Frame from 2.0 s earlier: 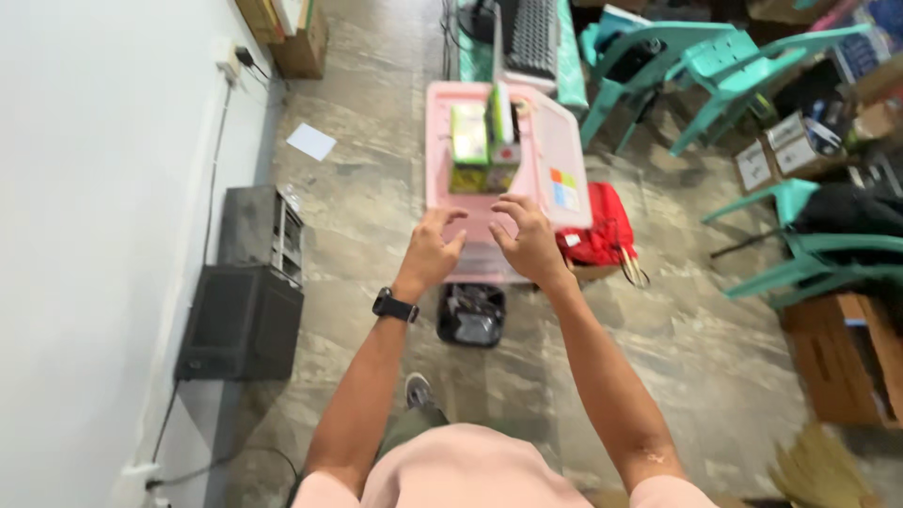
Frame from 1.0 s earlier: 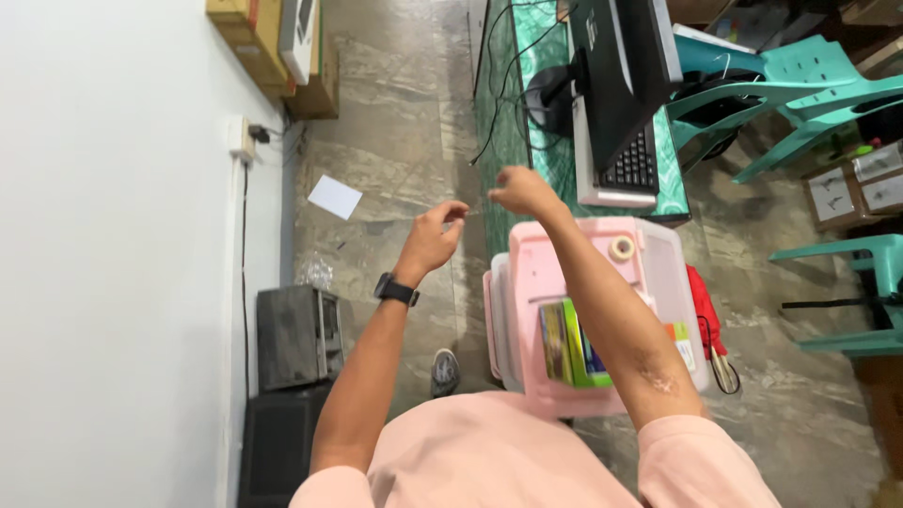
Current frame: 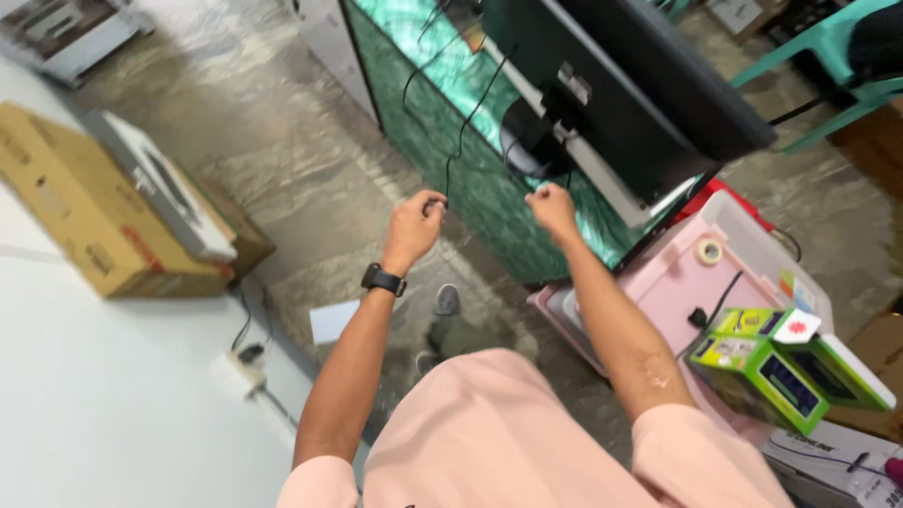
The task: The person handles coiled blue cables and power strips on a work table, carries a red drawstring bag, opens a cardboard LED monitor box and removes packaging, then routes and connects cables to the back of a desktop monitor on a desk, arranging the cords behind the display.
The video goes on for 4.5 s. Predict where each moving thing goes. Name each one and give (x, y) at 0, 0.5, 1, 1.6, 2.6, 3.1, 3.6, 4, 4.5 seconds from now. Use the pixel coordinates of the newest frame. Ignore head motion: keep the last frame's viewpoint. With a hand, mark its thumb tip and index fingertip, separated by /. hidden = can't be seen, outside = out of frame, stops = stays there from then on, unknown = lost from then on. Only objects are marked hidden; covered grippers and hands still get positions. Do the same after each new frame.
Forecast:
thick black video cable: (519, 164) (514, 172) (518, 180) (541, 231) (533, 203) (485, 184) (489, 154) (504, 169) (477, 223)
left hand: (440, 206)/(443, 200) (467, 176)/(472, 166) (481, 179)/(480, 181) (476, 248)/(488, 246) (531, 153)/(532, 137) (486, 159)/(492, 156) (438, 187)/(456, 188) (503, 151)/(509, 170) (498, 129)/(496, 146)
right hand: (521, 191)/(529, 193) (495, 192)/(507, 177) (517, 202)/(527, 193) (590, 205)/(575, 202) (566, 198)/(566, 192) (518, 172)/(520, 166) (476, 133)/(485, 119) (484, 172)/(488, 159) (515, 200)/(514, 206)

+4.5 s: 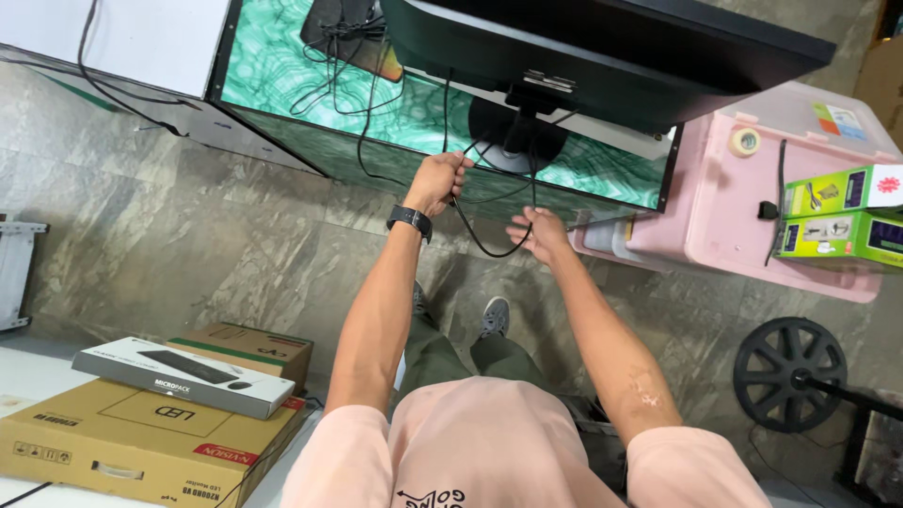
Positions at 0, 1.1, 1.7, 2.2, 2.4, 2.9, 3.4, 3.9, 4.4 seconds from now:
thick black video cable: (497, 240) (472, 243) (484, 249) (525, 260) (506, 264) (523, 286) (518, 273) (551, 289) (600, 285)
left hand: (465, 143)/(474, 161) (413, 211)/(425, 210) (407, 225)/(405, 214) (461, 270)/(458, 270) (483, 278)/(502, 255) (421, 177)/(429, 178) (350, 228)/(356, 223) (439, 228)/(443, 228) (517, 208)/(513, 222)
right hand: (520, 197)/(520, 201) (500, 206)/(495, 194) (576, 162)/(571, 159) (479, 170)/(470, 170) (465, 193)/(451, 182) (503, 242)/(495, 232) (559, 214)/(608, 202) (552, 224)/(548, 206) (567, 238)/(558, 239)

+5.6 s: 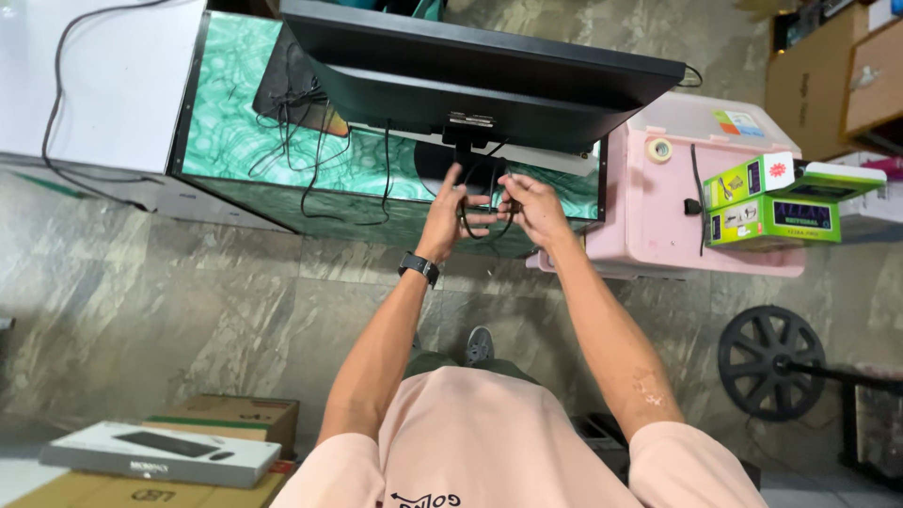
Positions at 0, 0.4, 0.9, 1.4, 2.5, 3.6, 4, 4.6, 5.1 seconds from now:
thick black video cable: (485, 209) (473, 204) (485, 230) (489, 234) (523, 203) (515, 206) (524, 209) (504, 216) (513, 196)
left hand: (459, 193)/(461, 171) (460, 170)/(483, 186) (487, 174)/(491, 183) (483, 162)/(497, 181) (501, 180)/(516, 186) (494, 152)/(489, 170) (512, 170)/(505, 197) (516, 177)/(519, 196) (488, 149)/(490, 173)
right hand: (505, 175)/(496, 177) (475, 209)/(475, 215) (470, 260)/(473, 262) (499, 274)/(506, 282) (534, 166)/(535, 157) (525, 233)/(535, 252) (541, 161)/(522, 185) (509, 155)/(512, 163) (501, 216)/(485, 245)

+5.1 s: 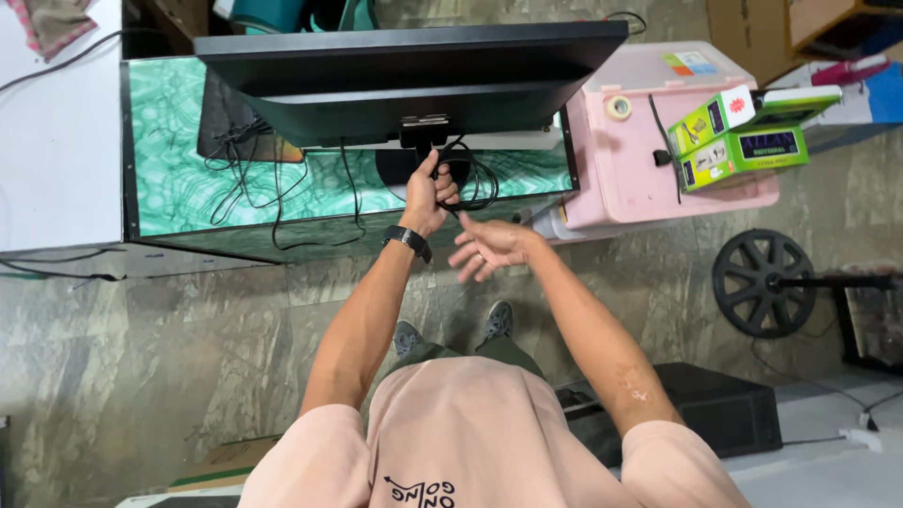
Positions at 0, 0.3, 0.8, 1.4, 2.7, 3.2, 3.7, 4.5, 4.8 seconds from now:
thick black video cable: (468, 186) (465, 190) (475, 196) (467, 191) (469, 205) (473, 196) (466, 200) (460, 194) (467, 185)
left hand: (433, 145)/(440, 168) (431, 147)/(441, 168) (432, 150)/(448, 172) (433, 163)/(436, 163) (440, 168)/(453, 176) (447, 172)/(458, 178) (442, 195)/(423, 172) (436, 185)/(436, 166) (451, 188)/(456, 179)
right hand: (460, 210)/(451, 241) (530, 175)/(516, 182) (501, 168)/(495, 161) (467, 159)/(459, 150) (481, 169)/(477, 172) (479, 158)/(481, 163) (448, 167)/(452, 169) (460, 164)/(458, 153) (473, 166)/(474, 146)

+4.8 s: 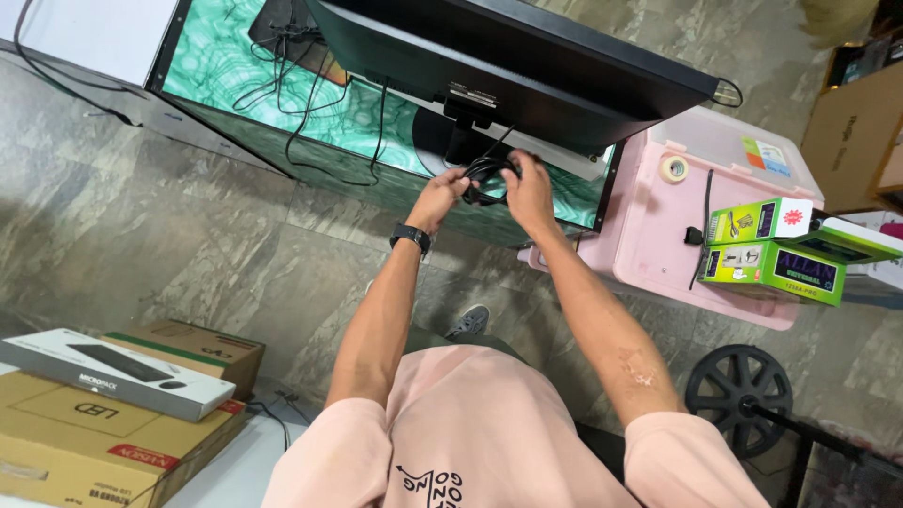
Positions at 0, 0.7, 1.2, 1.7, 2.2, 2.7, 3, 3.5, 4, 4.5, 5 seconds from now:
thick black video cable: (488, 179) (509, 178) (501, 171) stops
thin black power cord: (356, 182) (356, 182) (356, 182) (356, 182) (356, 182) (356, 182) (318, 171) (283, 142) (314, 178) (349, 190) (378, 200)
thin black USB cable: (260, 92) (260, 92) (260, 92) (260, 92) (258, 69) (200, 57) stops
left hand: (472, 176)/(481, 170) (494, 179)/(500, 172) (387, 145)/(393, 137) (320, 114)/(319, 86) (218, 27)/(229, 34) (223, 29)/(206, 17) (230, 4)/(254, 9) outside (209, 102)/(212, 105) (301, 171)/(289, 146) (358, 109)/(361, 129)
right hand: (501, 163)/(510, 143) (492, 203)/(504, 189) (432, 174)/(442, 178) (338, 121)/(341, 125) (299, 87)/(311, 84) (251, 83)/(245, 76) (256, 134)/(258, 131) (336, 116)/(360, 103) (318, 138)/(356, 111) (310, 155)/(315, 141) (301, 154)/(302, 171)

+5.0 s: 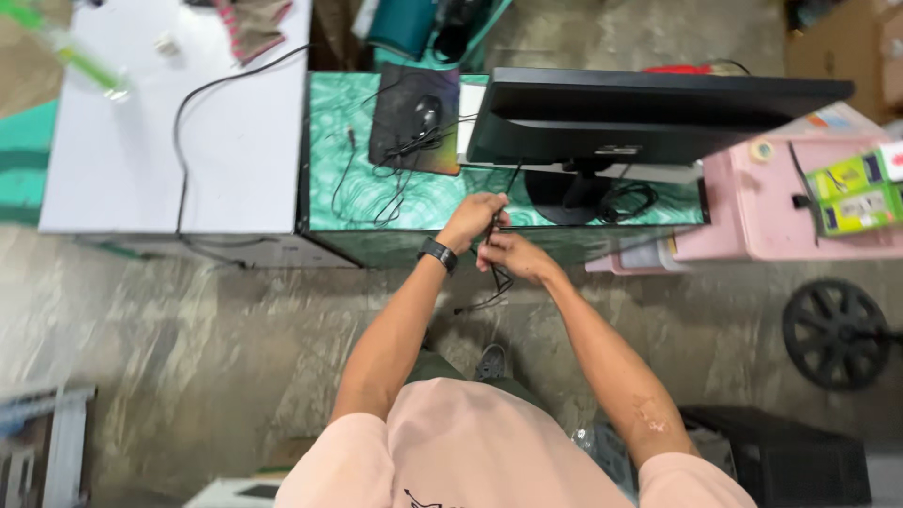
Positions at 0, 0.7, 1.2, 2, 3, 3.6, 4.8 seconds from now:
thin black power cord: (497, 261) (501, 253) (519, 235) (512, 233) (531, 230) (514, 235) (515, 226)
left hand: (508, 192)/(509, 208) (512, 199)/(518, 205) (519, 200)/(517, 210) (510, 175)/(518, 185) (522, 185)/(532, 208) (492, 180)/(506, 194) (501, 183)/(507, 199)
right hand: (473, 246)/(475, 259) (545, 183)/(539, 180) (534, 186)/(534, 195) (514, 278)/(514, 291) (549, 180)/(566, 182) (541, 292)/(535, 283) (539, 267)/(539, 263)

